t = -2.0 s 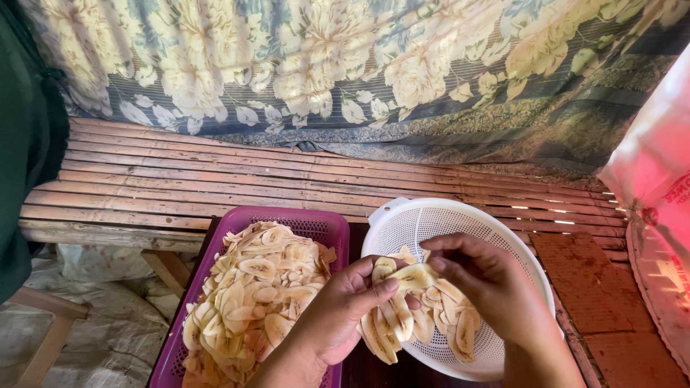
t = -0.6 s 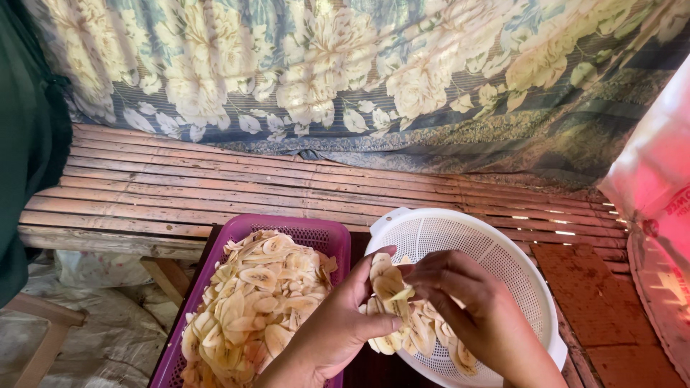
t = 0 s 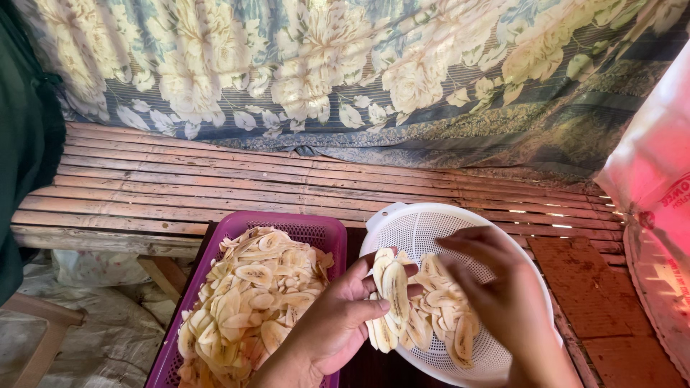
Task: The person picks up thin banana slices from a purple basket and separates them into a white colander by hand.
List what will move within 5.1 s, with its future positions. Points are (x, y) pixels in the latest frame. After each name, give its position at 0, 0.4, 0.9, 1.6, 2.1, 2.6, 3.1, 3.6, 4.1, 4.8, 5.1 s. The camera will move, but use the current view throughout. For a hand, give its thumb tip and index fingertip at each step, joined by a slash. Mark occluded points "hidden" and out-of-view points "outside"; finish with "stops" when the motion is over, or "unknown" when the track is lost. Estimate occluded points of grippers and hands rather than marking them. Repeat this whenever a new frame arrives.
bunch of banana slices: (389, 299) (387, 304) (375, 291) (393, 331) (386, 303) (379, 297) (362, 287) (377, 303) (383, 306) (384, 302) (378, 303)
left hand: (387, 302)/(395, 254) (378, 278)/(393, 263) (356, 262)/(379, 248) (404, 314)/(418, 288) (383, 283)/(390, 266) (387, 284)/(385, 257) (365, 270)/(365, 248) (390, 288)/(393, 269) (382, 280)/(391, 275) (377, 285)/(393, 261) (384, 283)/(394, 274)
right hand: (443, 262)/(437, 240) (405, 281)/(406, 263) (472, 266)/(463, 251) (412, 283)/(408, 276) (454, 250)/(450, 245) (407, 284)/(397, 270) (490, 243)/(492, 229) (407, 289)/(404, 268) (443, 268)/(436, 252) (428, 277)/(427, 265) (442, 274)/(437, 267)

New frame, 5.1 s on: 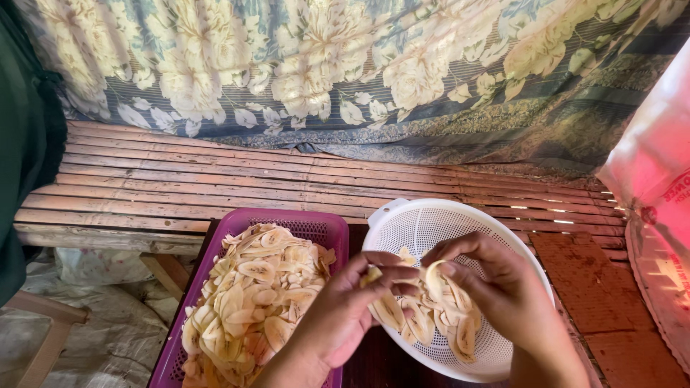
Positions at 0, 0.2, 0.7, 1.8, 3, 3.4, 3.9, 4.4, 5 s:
bunch of banana slices: (383, 299) (388, 297) (374, 283) (373, 274) (389, 283) (397, 298) hidden hidden hidden
bunch of banana slices: hidden hidden hidden hidden hidden hidden (270, 242) (271, 230) (330, 240)
left hand: (388, 278)/(399, 270) (402, 293)/(406, 271) (376, 265)/(380, 261) (371, 287)/(364, 223) (390, 311)/(373, 221) (413, 308)/(369, 219) (292, 250)/(291, 218) (264, 223)/(266, 212) (315, 223)/(333, 215)
right hand: (447, 270)/(441, 263) (431, 277)/(426, 269) (488, 237)/(482, 219) (409, 308)/(398, 275) (397, 294)/(396, 264) (413, 298)/(406, 283) (502, 246)/(494, 227) (495, 245)/(487, 227) (431, 276)/(421, 251)

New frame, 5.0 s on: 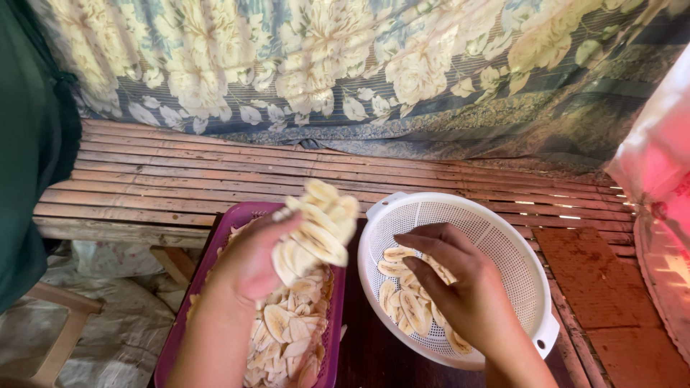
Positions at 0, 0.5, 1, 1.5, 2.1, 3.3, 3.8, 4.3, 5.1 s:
bunch of banana slices: (315, 231) (365, 285) (355, 268) (355, 276) (364, 277) (363, 270) (370, 277) (359, 265) (351, 258)
left hand: (300, 214)/(320, 207) (357, 263)/(372, 252) (338, 254)/(357, 244) (355, 263)/(372, 243) (359, 270)/(372, 244) (368, 285)/(371, 237) (374, 297)/(375, 239) (359, 280)/(358, 233) (337, 281)/(355, 224)
right hand: (409, 265)/(399, 240) (401, 264)/(390, 240) (453, 238)/(443, 218) (366, 288)/(366, 256) (393, 269)/(389, 253) (392, 272)/(389, 261) (431, 244)/(426, 234) (412, 257)/(403, 238) (421, 258)/(415, 228)

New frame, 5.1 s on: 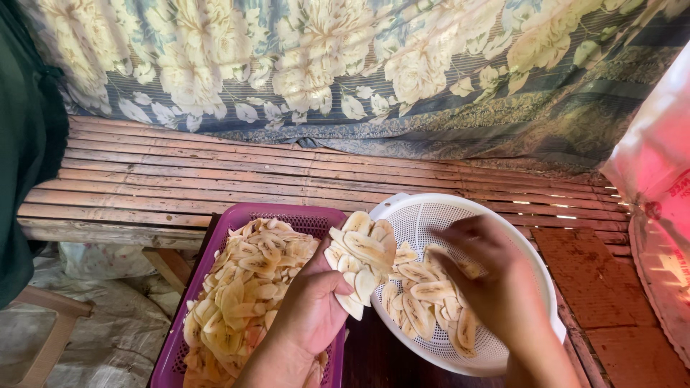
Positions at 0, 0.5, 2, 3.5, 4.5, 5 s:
bunch of banana slices: (361, 261) (369, 266) (361, 257) (353, 243) (372, 245) (356, 248)
left hand: (347, 285)/(362, 226) (356, 297)/(374, 224) (352, 287)/(359, 217) (326, 243)/(347, 212) (360, 283)/(357, 235) (324, 255)/(353, 230)
right hand: (433, 261)/(426, 230) (409, 272)/(398, 260) (387, 288)/(378, 265) (427, 258)/(413, 243) (372, 306)/(383, 274) (413, 273)/(412, 250)

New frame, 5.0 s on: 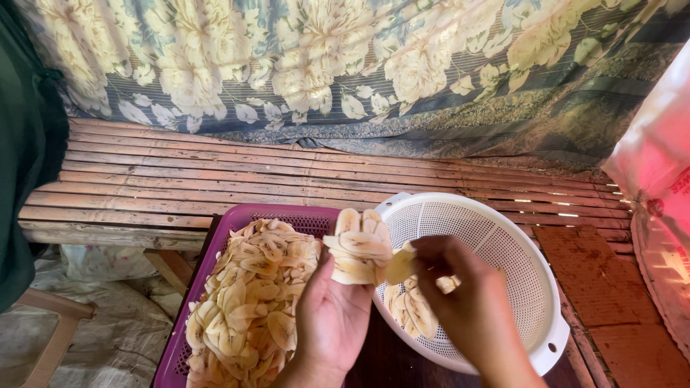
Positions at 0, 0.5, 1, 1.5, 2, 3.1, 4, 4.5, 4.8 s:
bunch of banana slices: (359, 248) (377, 255) (386, 261) (384, 263) (375, 256) (383, 264) stops
left hand: (326, 256)/(356, 230) (351, 262)/(375, 244) (364, 272)/(393, 253) (366, 267)/(383, 245) (343, 253)/(360, 235) (378, 277)/(385, 254) (365, 266)/(372, 241) stops
right hand: (416, 273)/(415, 250) (385, 272)/(387, 251) (384, 281)/(397, 257) (386, 281)/(401, 260) (471, 236)/(475, 223) (396, 275)/(393, 254) (388, 280)/(387, 254) (391, 287)/(397, 268) (393, 286)/(396, 264)

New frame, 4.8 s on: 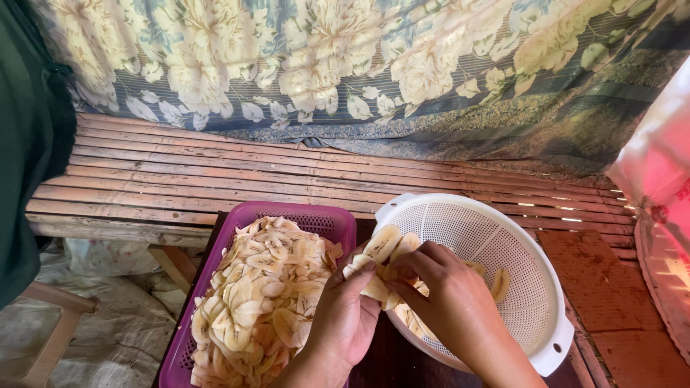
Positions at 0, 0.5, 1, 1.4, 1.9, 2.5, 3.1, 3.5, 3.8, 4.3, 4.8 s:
bunch of banana slices: (383, 264) (379, 262) (398, 281) (410, 293) (394, 276) (380, 264) (379, 266) (377, 264) (370, 262) (373, 264) (376, 265)
left hand: (368, 265)/(377, 244) (364, 264)/(372, 243) (389, 279)/(391, 253) (414, 307)/(405, 268) (362, 260)/(387, 246) (355, 261)/(372, 236) (343, 254)/(363, 232) (340, 254)/(361, 229) (325, 250)/(356, 223) (338, 258)/(391, 245) (360, 270)/(360, 230)
right hand: (395, 287)/(399, 265) (392, 295)/(396, 273) (424, 258)/(423, 231) (427, 262)/(425, 251) (451, 246)/(445, 234) (393, 289)/(399, 268) (398, 295)/(399, 273) (394, 293)/(405, 281) (449, 253)/(448, 243) (377, 305)/(369, 277) (462, 249)/(465, 242)

